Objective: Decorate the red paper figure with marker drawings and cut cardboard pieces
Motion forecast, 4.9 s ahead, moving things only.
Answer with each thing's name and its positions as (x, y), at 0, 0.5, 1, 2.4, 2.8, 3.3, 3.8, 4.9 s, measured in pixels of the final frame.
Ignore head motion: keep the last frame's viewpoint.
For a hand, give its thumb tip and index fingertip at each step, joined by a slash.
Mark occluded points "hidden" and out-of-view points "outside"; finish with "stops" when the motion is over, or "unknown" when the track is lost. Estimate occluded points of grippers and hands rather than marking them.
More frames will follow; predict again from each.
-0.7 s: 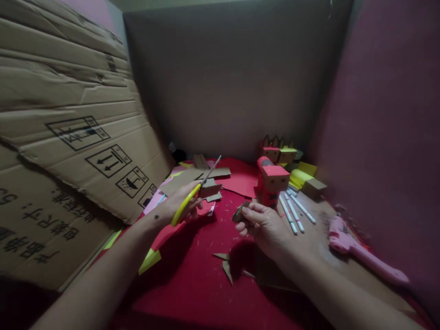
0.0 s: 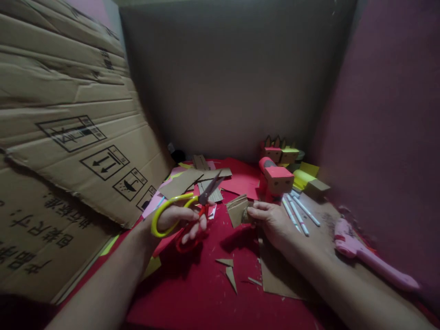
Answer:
yellow and red handled scissors: (199, 201) (191, 189) (224, 198) (235, 222) (236, 224) (236, 225) hidden (219, 204)
small tapered cardboard piece: (247, 214) (238, 216) (247, 217) (265, 198) (266, 197) (267, 199) (270, 195) (238, 235)
square cardboard piece: (237, 210) (210, 214) (187, 217) stops
left hand: (202, 218)/(207, 225) (208, 204)/(208, 186) (246, 226)/(237, 213) (230, 231)/(235, 208) (232, 231)/(237, 214) (234, 238)/(240, 218) unknown
right hand: (245, 210)/(251, 217) (236, 213)/(242, 218) (245, 216)/(252, 222) (267, 196)/(270, 196) (266, 196)/(269, 195) (264, 196)/(268, 196) (271, 194)/(273, 195) (247, 225)/(246, 219)

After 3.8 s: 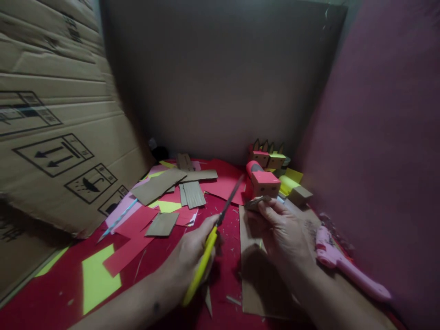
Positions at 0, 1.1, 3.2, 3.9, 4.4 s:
yellow and red handled scissors: hidden (199, 211) (226, 239) (220, 231) (223, 238)
small tapered cardboard piece: (256, 204) (218, 248) hidden (251, 210) (256, 207)
right hand: (257, 202)/(259, 203) (229, 236)/(229, 229) unknown

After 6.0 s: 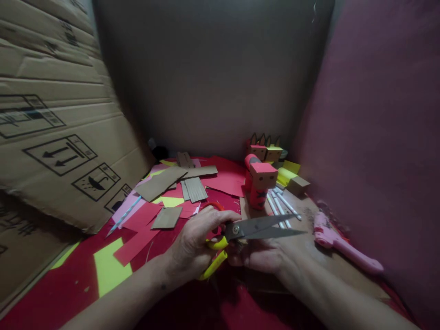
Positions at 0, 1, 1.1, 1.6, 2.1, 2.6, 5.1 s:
yellow and red handled scissors: (230, 233) (209, 201) (208, 200) (206, 202) (201, 201) (204, 201) (211, 224)
small tapered cardboard piece: hidden (226, 218) (225, 219) (223, 222) (227, 222) (229, 218) (246, 200)
left hand: (235, 243)/(241, 221) (229, 225)/(220, 196) (228, 224)/(220, 196) (230, 224)/(222, 201) (226, 219)/(216, 199) (228, 221)/(216, 199) (212, 237)/(213, 241)

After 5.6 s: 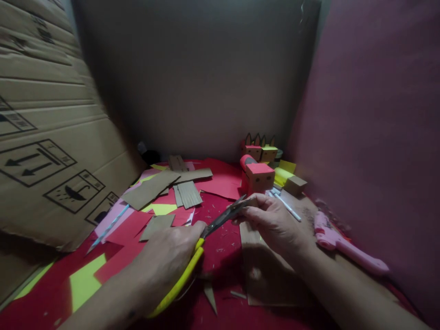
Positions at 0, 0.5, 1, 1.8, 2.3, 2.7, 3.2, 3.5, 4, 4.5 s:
yellow and red handled scissors: (204, 235) (203, 233) (202, 228) (202, 218) (206, 223) (209, 222) (214, 226) (217, 228) stops
small tapered cardboard piece: (242, 206) (239, 211) (232, 218) (223, 247) (227, 256) (228, 254) (252, 199) (252, 198) (249, 204) (245, 205)
right hand: (240, 211)/(239, 210) (238, 210)/(237, 211) (230, 223)/(228, 222) (225, 244)/(213, 242) (226, 238)/(225, 246) (226, 248)/(231, 252) (253, 197)/(252, 198) (252, 200)/(252, 199) (248, 201)/(249, 204) (245, 202)/(247, 206)

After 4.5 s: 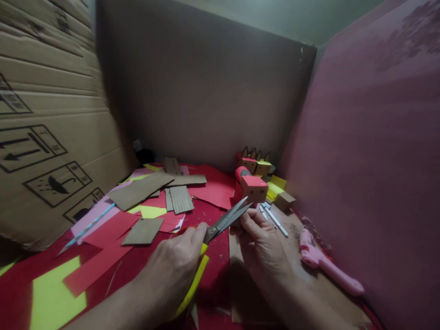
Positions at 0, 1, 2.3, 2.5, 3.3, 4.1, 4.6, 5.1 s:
yellow and red handled scissors: (208, 238) (195, 224) (191, 216) (181, 209) (187, 210) (189, 217) (193, 219) (193, 218)
small tapered cardboard piece: (241, 215) (234, 219) (208, 255) (205, 245) (214, 244) (212, 248) (212, 255) (218, 242)
left hand: (196, 250)/(207, 242) (192, 241)/(197, 234) (211, 239)/(209, 217) (203, 229)/(200, 226) (211, 234)/(213, 213) (210, 238)/(208, 213) (212, 244)/(214, 228) (215, 235)/(213, 225)
right hand: (241, 213)/(241, 217) (236, 217)/(237, 219) (204, 254)/(208, 258) (201, 258)/(205, 263) (215, 249)/(214, 265) (210, 266)/(209, 265) (211, 252)/(211, 258) (223, 248)/(222, 251)

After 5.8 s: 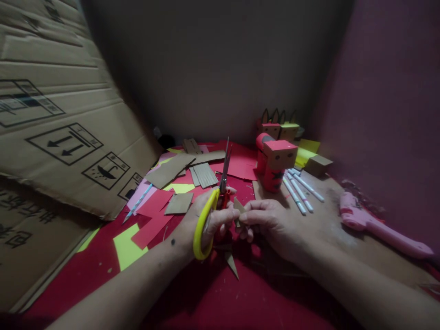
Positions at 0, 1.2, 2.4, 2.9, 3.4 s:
yellow and red handled scissors: (221, 191) (230, 203) (230, 205) (222, 199) (227, 200)
small tapered cardboard piece: (239, 212) (266, 175) (265, 177) (263, 177) (262, 180)
left hand: (246, 211)/(235, 214) (225, 214)/(234, 189) (230, 217)/(233, 213) (229, 221)/(228, 208) (229, 212)/(234, 208)
right hand: (240, 222)/(245, 227) (265, 176)/(265, 173) (264, 180)/(262, 175) (261, 180)/(264, 179) (261, 184)/(264, 182)

